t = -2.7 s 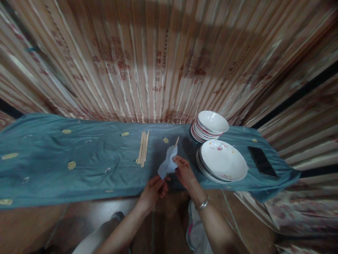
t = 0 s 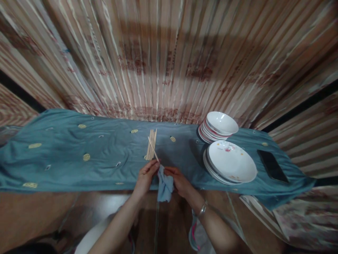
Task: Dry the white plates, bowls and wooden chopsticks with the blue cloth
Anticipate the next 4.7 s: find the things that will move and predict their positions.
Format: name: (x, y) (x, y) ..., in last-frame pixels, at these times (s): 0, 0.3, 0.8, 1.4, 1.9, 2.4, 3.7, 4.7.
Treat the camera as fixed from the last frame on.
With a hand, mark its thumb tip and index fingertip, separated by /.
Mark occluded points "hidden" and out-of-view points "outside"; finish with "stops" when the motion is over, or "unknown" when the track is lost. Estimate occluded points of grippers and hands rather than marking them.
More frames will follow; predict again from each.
blue cloth: (165, 185) (162, 188) (161, 190) (168, 180) (166, 165) (168, 166) hidden (164, 183)
wooden chopstick: (158, 161) (153, 164) (152, 165) (147, 161) (167, 172) (169, 175) (173, 171) (167, 174)
left hand: (160, 164)/(160, 162) (158, 164)/(158, 164) (157, 168)/(156, 169) (151, 165)/(151, 167) (168, 176)/(168, 177) (170, 177)/(168, 182) (173, 179)/(173, 184) (164, 165)/(164, 163)
right hand: (162, 171)/(160, 174) (157, 175)/(157, 180) (157, 176)/(157, 181) (167, 170)/(167, 174) (173, 160)/(171, 163) (169, 167)/(168, 165) unknown

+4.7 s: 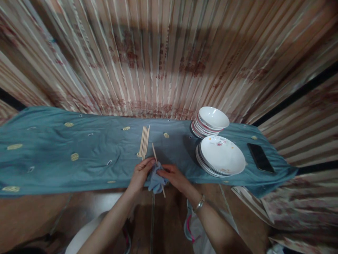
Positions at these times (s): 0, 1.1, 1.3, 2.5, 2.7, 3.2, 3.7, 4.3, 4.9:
blue cloth: (156, 179) (167, 193) (167, 206) (178, 177) (175, 176) (170, 177) (168, 162) (162, 161) (180, 149)
wooden chopstick: (158, 170) (165, 149) (168, 147) (177, 145) stops
wooden chopstick: hidden hidden hidden hidden (149, 138) (150, 140) (157, 133) (167, 153) (176, 163)
left hand: (156, 161)/(157, 160) (166, 155)/(163, 152) (169, 150)/(166, 150) (150, 144)/(150, 141) (148, 147)/(148, 146) (149, 149)/(148, 150) (153, 146)/(152, 148) (164, 166)/(161, 171) (168, 177)/(167, 183)
right hand: (156, 171)/(156, 175) (162, 186)/(164, 189) (161, 206)/(173, 200) (176, 169)/(173, 173) (173, 169)/(171, 173) (169, 169)/(166, 171) (174, 155)/(172, 159) (165, 159)/(165, 161) (185, 147)/(184, 149)

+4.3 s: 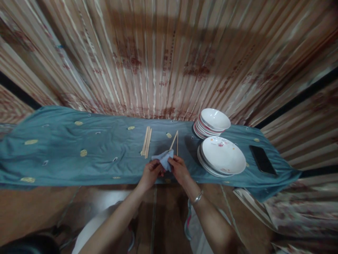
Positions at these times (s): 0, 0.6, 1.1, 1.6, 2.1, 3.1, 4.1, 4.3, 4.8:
blue cloth: (164, 159) (182, 148) (173, 153) (164, 159) (163, 159) (177, 150) (162, 170) (161, 175) (164, 176)
wooden chopstick: (170, 151) (177, 161) (177, 161) (169, 152) (169, 152) (179, 156) (165, 154) (162, 159) (166, 158)
left hand: (167, 164)/(163, 168) (170, 174)/(169, 180) (171, 174)/(171, 180) (166, 168)/(167, 174) (166, 171)/(163, 171) (173, 175)/(170, 179) (158, 157)/(157, 156) (163, 158)/(162, 160) (168, 156)/(166, 158)
right hand: (167, 157)/(167, 160) (186, 146)/(185, 148) unknown

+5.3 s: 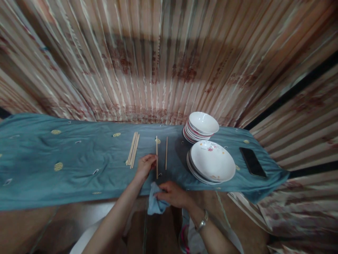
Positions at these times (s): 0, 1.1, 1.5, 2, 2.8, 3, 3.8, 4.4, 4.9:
blue cloth: (156, 200) (164, 176) (159, 176) (151, 183) (147, 177) (147, 169) (156, 165) (166, 158) (162, 163)
wooden chopstick: (157, 157) (164, 148) (163, 152) stops
wooden chopstick: hidden hidden hidden (131, 149) (126, 146) (142, 148) (159, 171) (165, 181) (162, 182)
left hand: (158, 156)/(157, 159) (164, 152)/(165, 154) (157, 153)/(159, 152) (128, 159)/(129, 159) (123, 158)/(124, 159) (138, 163)/(138, 165) (157, 185)/(153, 189) (164, 203)/(161, 201) (159, 195)/(158, 199)
right hand: (155, 197)/(163, 201) (167, 168)/(165, 168) (162, 166)/(163, 171) (152, 173)/(155, 179) (150, 169)/(151, 176) (154, 162)/(154, 171) (157, 162)/(158, 167) (172, 154)/(171, 158) unknown

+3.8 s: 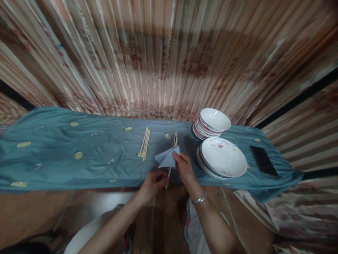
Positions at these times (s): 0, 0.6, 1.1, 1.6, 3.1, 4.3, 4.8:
blue cloth: (168, 157) (178, 152) (174, 156) (169, 161) (162, 182) (169, 201) (177, 175)
wooden chopstick: (171, 163) (178, 173) (175, 175) (176, 163) (164, 161) (170, 151) (171, 147)
left hand: (170, 176)/(165, 180) (177, 192)/(173, 191) (173, 185)/(170, 189) (173, 177)/(173, 182) (162, 161)/(161, 160) (170, 151)/(168, 153) (170, 146)/(170, 149)
right hand: (170, 154)/(170, 160) (185, 148)/(183, 151) unknown

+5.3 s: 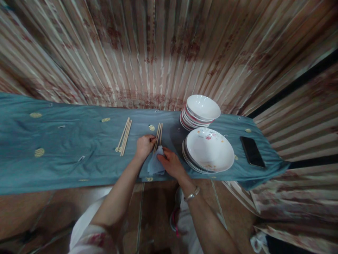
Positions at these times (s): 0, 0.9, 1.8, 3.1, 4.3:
blue cloth: (155, 163) (156, 164) (129, 156) (119, 152) (132, 149)
wooden chopstick: hidden (122, 135) (135, 136) (126, 151) (136, 155)
left hand: (156, 139)/(157, 140) (119, 147)/(119, 143) (127, 157)/(131, 155) (121, 175)/(124, 168) (130, 181)/(133, 178)
right hand: (158, 155)/(158, 160) (160, 157)/(163, 164) (126, 153)/(126, 155) (124, 144)/(129, 150) (140, 140)/(142, 148)

